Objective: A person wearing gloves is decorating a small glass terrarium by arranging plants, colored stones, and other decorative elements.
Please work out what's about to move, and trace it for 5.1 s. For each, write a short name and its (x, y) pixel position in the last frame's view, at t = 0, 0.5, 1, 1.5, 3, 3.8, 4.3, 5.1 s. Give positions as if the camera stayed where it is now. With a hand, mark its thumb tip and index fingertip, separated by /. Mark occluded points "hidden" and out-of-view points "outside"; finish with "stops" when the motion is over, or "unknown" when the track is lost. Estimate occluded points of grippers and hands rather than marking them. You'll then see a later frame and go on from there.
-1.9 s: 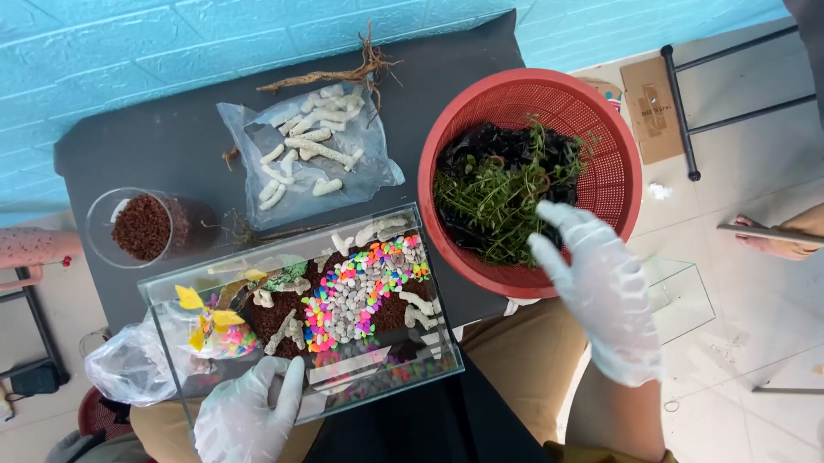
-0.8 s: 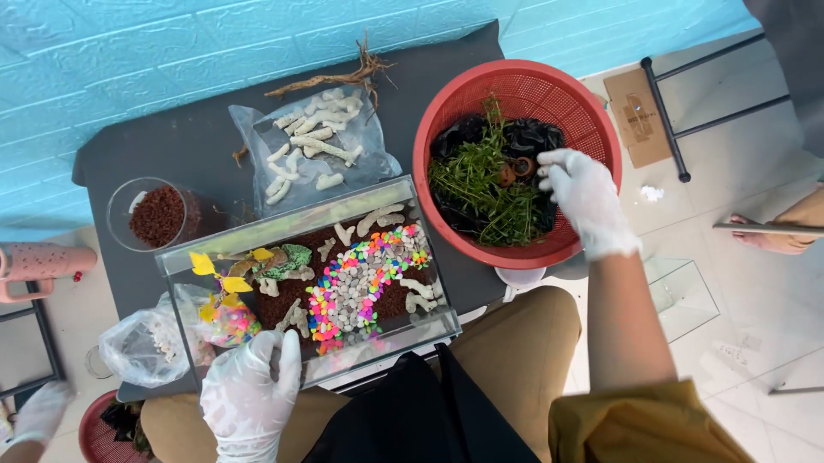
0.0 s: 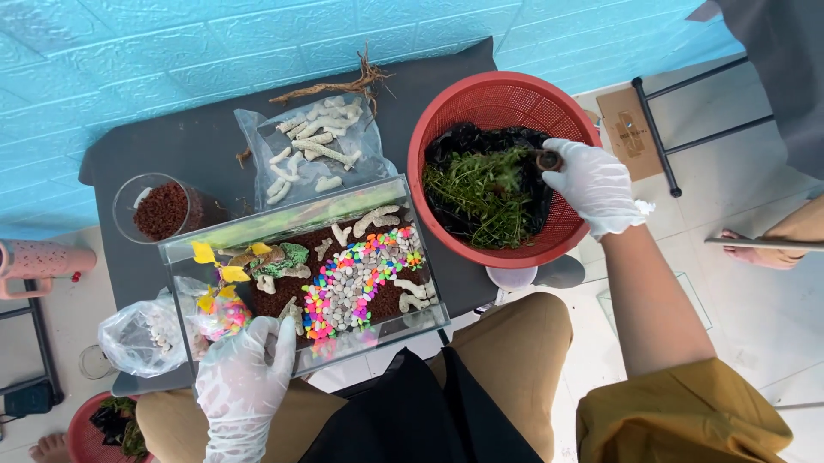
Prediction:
small clay pot with sparse sprig: (548, 161) (577, 147) (516, 177) hidden hidden hidden hidden hidden
long-stemmed green plant in clay pot: (483, 183) (483, 183) (483, 183) (483, 179) (541, 189) (530, 170) (523, 159) (519, 160)
left hand: (289, 322)/(278, 342) (298, 320)/(287, 336) (288, 324)/(278, 347) (279, 329)/(269, 352) (506, 254)/(488, 182) (529, 192)/(496, 147) (508, 194)/(494, 174) (507, 208)/(504, 178)
right hand: (547, 174)/(544, 142) (563, 163)/(577, 132) (514, 179)/(530, 177) (489, 192)/(505, 181) (493, 225)/(495, 196) (499, 213)/(507, 181) (501, 200)/(506, 173) (508, 199)/(515, 182)

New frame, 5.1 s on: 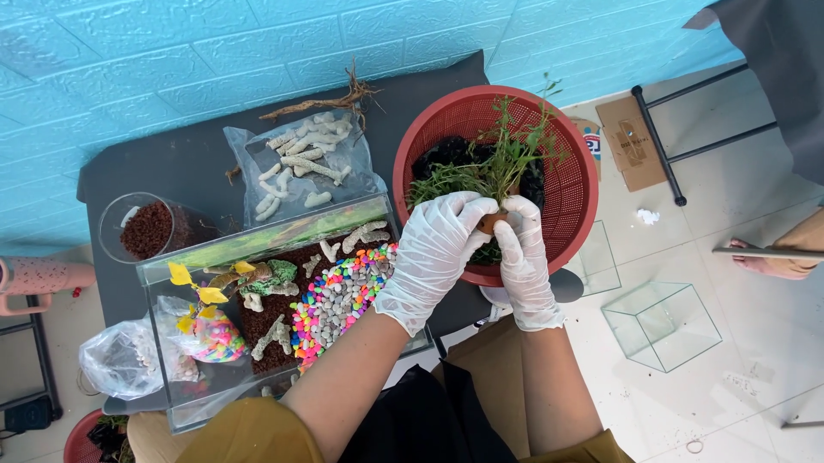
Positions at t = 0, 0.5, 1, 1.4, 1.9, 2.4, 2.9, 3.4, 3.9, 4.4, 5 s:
long-stemmed green plant in clay pot: (502, 184) (507, 184) (513, 197) (508, 215) (511, 202) (487, 184) (511, 192) (549, 185) (495, 194) (474, 200) (472, 210)
left hand: (495, 230)/(490, 200) (489, 231)/(490, 206) (484, 226)/(474, 188) (481, 214)/(466, 194) (493, 224)/(468, 182) (494, 220)/(465, 183) (485, 215)/(477, 178) (476, 215)/(474, 189) (459, 191)/(448, 162) (438, 178)/(435, 172) (428, 186)/(441, 172)
right hand: (497, 220)/(503, 202) (509, 218)/(503, 203) (494, 205)/(498, 193) (493, 199)/(492, 188) (495, 194)/(491, 187) (491, 216)/(496, 179) (479, 217)/(494, 188) (507, 212)/(529, 194) (495, 232)/(497, 199) (464, 243)/(470, 212) (475, 255)/(478, 232)

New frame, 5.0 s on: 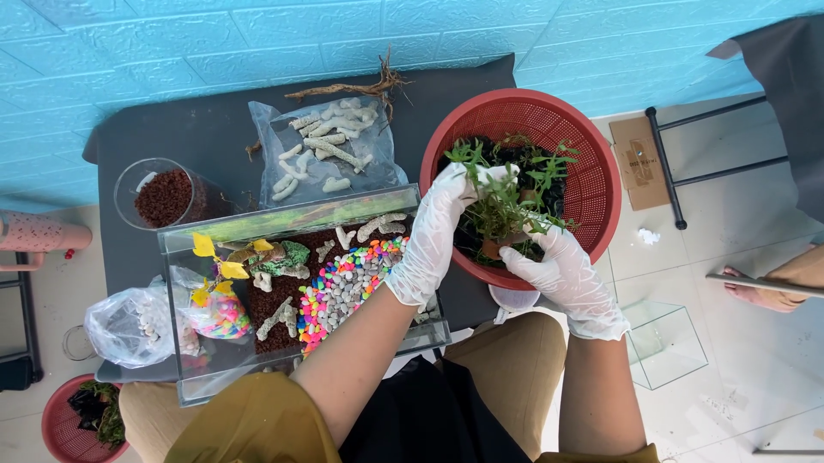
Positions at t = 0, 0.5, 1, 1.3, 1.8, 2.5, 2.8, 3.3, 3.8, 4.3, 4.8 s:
long-stemmed green plant in clay pot: (505, 212) (509, 210) (556, 189) (529, 194) (519, 194) (505, 206) (506, 204) (519, 209) (500, 207) (488, 204) (548, 172)
left hand: (466, 183)/(482, 170) (489, 190)/(466, 150) (504, 200)/(500, 188) (526, 220)/(515, 164) (505, 199)/(495, 162) (479, 197)/(483, 181) (501, 194)/(493, 170) (510, 201)/(500, 172) (477, 171)/(458, 165) (479, 164)/(465, 138) (565, 87)/outside
right hand: (500, 257)/(504, 234) (498, 249)/(500, 220) (531, 214)/(550, 171) (512, 227)/(525, 194) (498, 235)/(501, 212) (499, 246)/(501, 225) (504, 248)/(508, 222) (511, 251)/(518, 227) (490, 239)/(497, 198) (468, 242)/(475, 202) (525, 206)/(532, 173)

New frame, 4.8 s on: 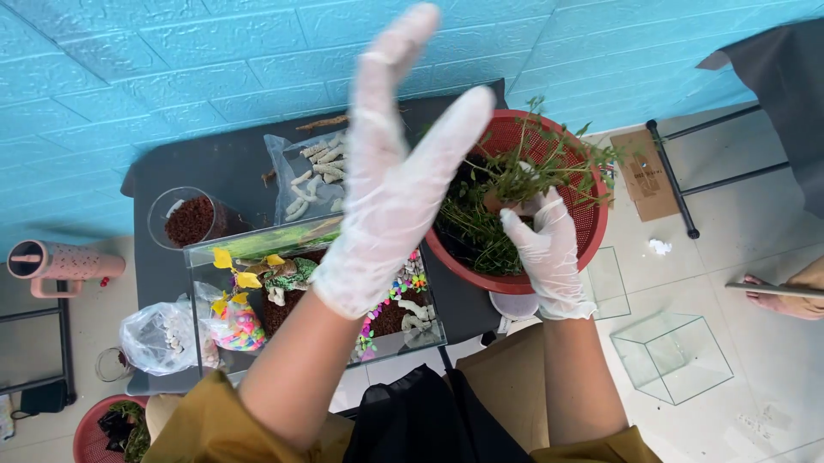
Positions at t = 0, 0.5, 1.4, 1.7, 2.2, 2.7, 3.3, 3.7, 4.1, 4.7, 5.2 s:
long-stemmed green plant in clay pot: (525, 180) (520, 168) (457, 244) (405, 255) (216, 314) (285, 266) (352, 253) (337, 253) (322, 257) (340, 249) (340, 249)
left hand: (488, 102)/(430, 12) (357, 259)/(341, 218) (488, 232)/(463, 228) (363, 291)/(371, 265) (145, 348)/(127, 325) (182, 333)/(159, 315) (190, 334)/(169, 315) (194, 329)/(175, 309) stops
right hand: (507, 211)/(511, 182) (501, 188)/(542, 145) (486, 231)/(506, 218) (470, 236)/(499, 250) (328, 307)/(364, 297) (333, 284)/(360, 273) (391, 267)/(398, 244) (366, 282)/(381, 252) (353, 294)/(371, 260) (365, 286)/(382, 254) (369, 287)/(381, 257)

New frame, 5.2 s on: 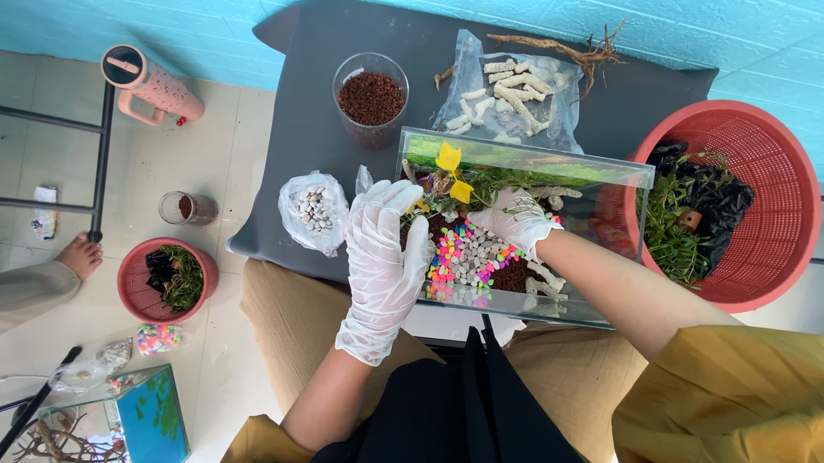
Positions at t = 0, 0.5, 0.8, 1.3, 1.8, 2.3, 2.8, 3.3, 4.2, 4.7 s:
long-stemmed green plant in clay pot: (496, 185) (489, 185) (489, 185) (487, 183) (491, 181) (514, 201) (487, 196) (456, 197) (483, 246) (424, 232)
left hand: (423, 218)/(420, 188) (418, 215)/(411, 187) (419, 213)/(410, 185) (425, 211)/(419, 181) (428, 214)/(423, 186) (436, 218)/(431, 188) (437, 222)/(436, 197) (439, 221)/(438, 198) (397, 219)/(388, 191) (395, 216)/(384, 188)
right hand: (473, 231)/(490, 205) (463, 221)/(486, 197) (461, 224)/(480, 200) (466, 215)/(487, 195) (487, 216)/(498, 204) (519, 255)/(516, 246) (465, 207)/(483, 220) (448, 214)/(470, 207) (485, 275)/(507, 266) (417, 284)/(440, 264)

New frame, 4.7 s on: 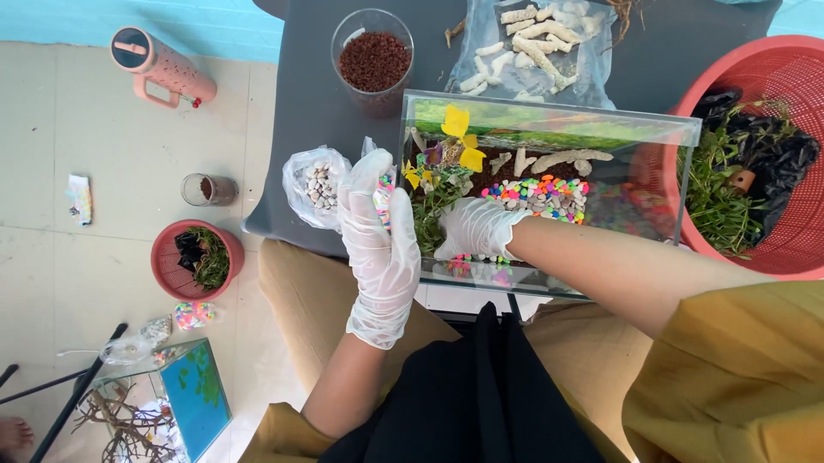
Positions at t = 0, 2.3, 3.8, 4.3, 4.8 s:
long-stemmed green plant in clay pot: (435, 206) (441, 227) stops
bushy green plant in clay pot: (716, 199) (716, 199) (690, 188) (708, 181) outside
right hand: (431, 259)/(456, 238) (756, 169)/(740, 161) (732, 192)/(721, 183) (739, 202)/(729, 174) outside

